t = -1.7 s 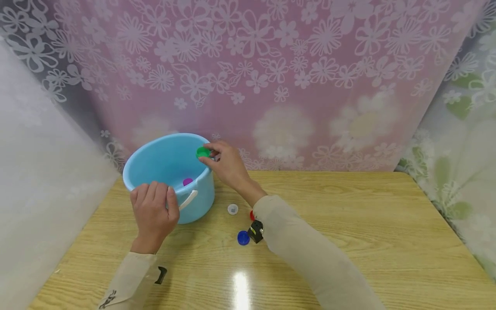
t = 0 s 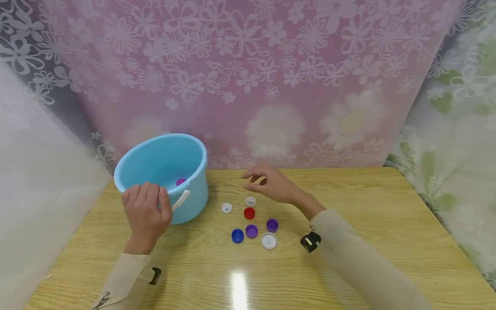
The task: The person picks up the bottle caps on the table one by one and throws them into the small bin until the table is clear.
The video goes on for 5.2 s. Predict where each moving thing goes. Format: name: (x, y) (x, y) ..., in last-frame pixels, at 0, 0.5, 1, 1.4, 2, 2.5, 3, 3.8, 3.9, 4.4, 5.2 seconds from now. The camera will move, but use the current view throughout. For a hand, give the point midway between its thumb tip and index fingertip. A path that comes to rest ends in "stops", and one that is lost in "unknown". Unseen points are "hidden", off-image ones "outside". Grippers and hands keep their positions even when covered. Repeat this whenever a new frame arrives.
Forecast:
purple bottle cap: (272, 226) (272, 226) (272, 226) (273, 226) (274, 226) (274, 225) (273, 226) (270, 200) (270, 195) (265, 179) (226, 161)
right hand: (248, 183) (274, 206) (278, 226) (276, 226) (276, 227) (277, 227) (277, 226) (274, 199) (274, 194) (268, 179) (230, 162)

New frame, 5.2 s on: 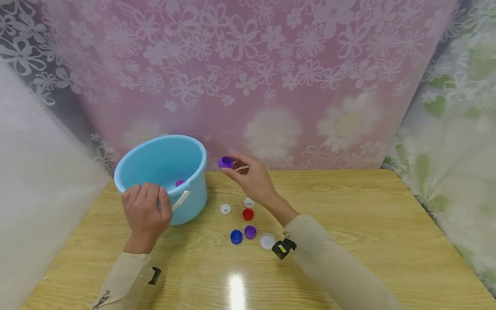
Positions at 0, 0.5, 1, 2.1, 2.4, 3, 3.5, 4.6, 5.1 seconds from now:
purple bottle cap: (226, 163) (200, 161) (186, 163) (187, 167) hidden hidden hidden hidden hidden
right hand: (229, 164) (205, 162) (191, 163) (192, 166) (192, 166) (225, 166) (248, 185) (253, 202) (252, 203)

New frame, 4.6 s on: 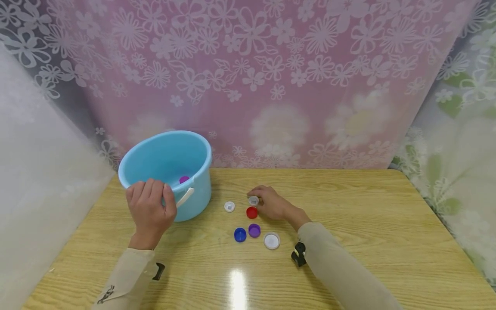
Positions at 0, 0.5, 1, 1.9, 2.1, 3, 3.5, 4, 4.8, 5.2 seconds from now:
small white bottle cap: (253, 201) (254, 200) (254, 201) (250, 188) (247, 180) (215, 150) (203, 151) (201, 155) hidden hidden
right hand: (258, 200) (257, 201) (258, 202) (253, 188) (250, 180) (219, 150) (207, 151) (205, 154) (210, 157) (228, 171)

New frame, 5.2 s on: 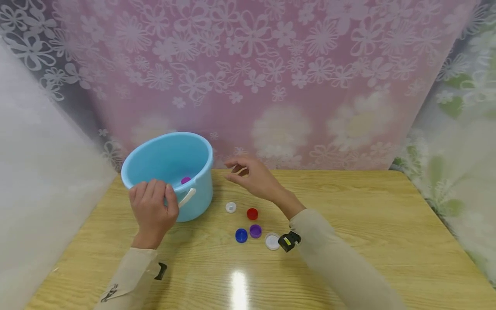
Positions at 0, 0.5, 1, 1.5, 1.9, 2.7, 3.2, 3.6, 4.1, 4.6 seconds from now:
large white bottle cap: (273, 241) (273, 241) (273, 241) (274, 240) (275, 239) (275, 235) (280, 208) (284, 187) (269, 174) (248, 164)
right hand: (230, 172) (259, 206) (273, 234) (278, 240) (279, 239) (280, 234) (285, 209) (289, 188) (275, 176) (255, 165)

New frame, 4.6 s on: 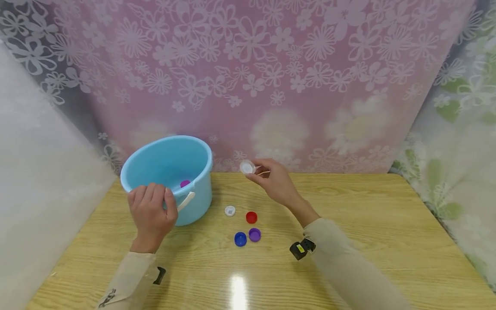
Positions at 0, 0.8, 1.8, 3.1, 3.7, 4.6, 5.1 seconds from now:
large white bottle cap: (247, 167) (202, 160) (195, 173) hidden hidden hidden hidden
right hand: (254, 168) (210, 161) (206, 162) (252, 207) (256, 216) stops

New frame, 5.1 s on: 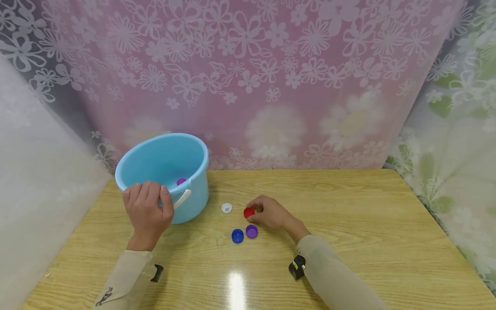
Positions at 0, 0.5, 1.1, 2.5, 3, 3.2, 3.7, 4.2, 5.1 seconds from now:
red bottle cap: (249, 212) (249, 212) (249, 212) (244, 159) (226, 147) (217, 146) (197, 149) (195, 153) (195, 154)
right hand: (253, 214) (253, 213) (253, 213) (249, 160) (231, 149) (223, 148) (202, 151) stops

